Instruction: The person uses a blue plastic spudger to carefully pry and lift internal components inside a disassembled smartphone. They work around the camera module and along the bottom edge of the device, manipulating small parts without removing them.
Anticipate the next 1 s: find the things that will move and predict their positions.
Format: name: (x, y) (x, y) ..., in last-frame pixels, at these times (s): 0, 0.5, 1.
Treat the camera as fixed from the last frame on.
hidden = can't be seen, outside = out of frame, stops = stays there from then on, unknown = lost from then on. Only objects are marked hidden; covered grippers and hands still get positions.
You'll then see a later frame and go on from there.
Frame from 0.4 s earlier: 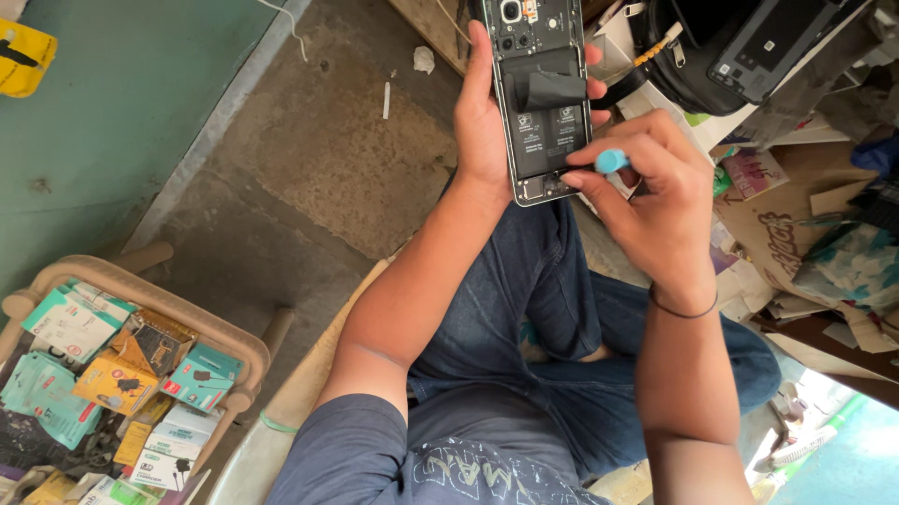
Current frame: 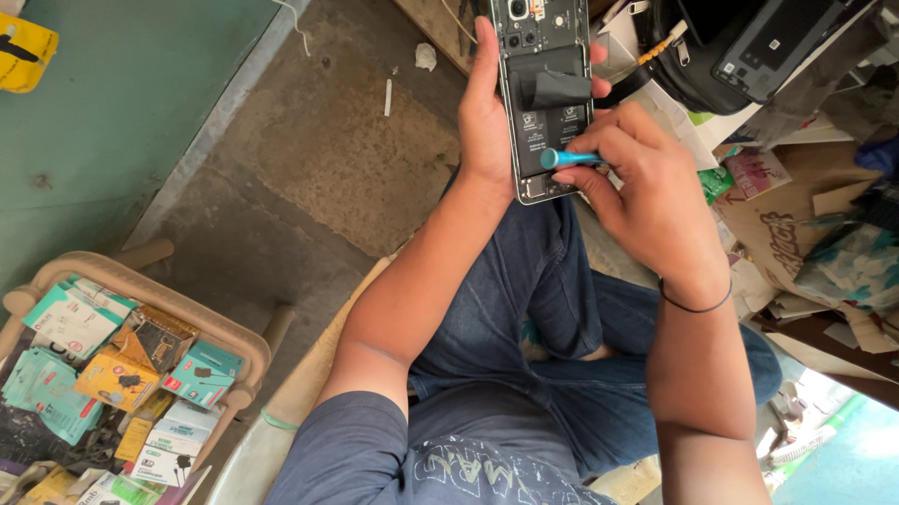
blue plastic spudger: (569, 159) (575, 166) (583, 172)

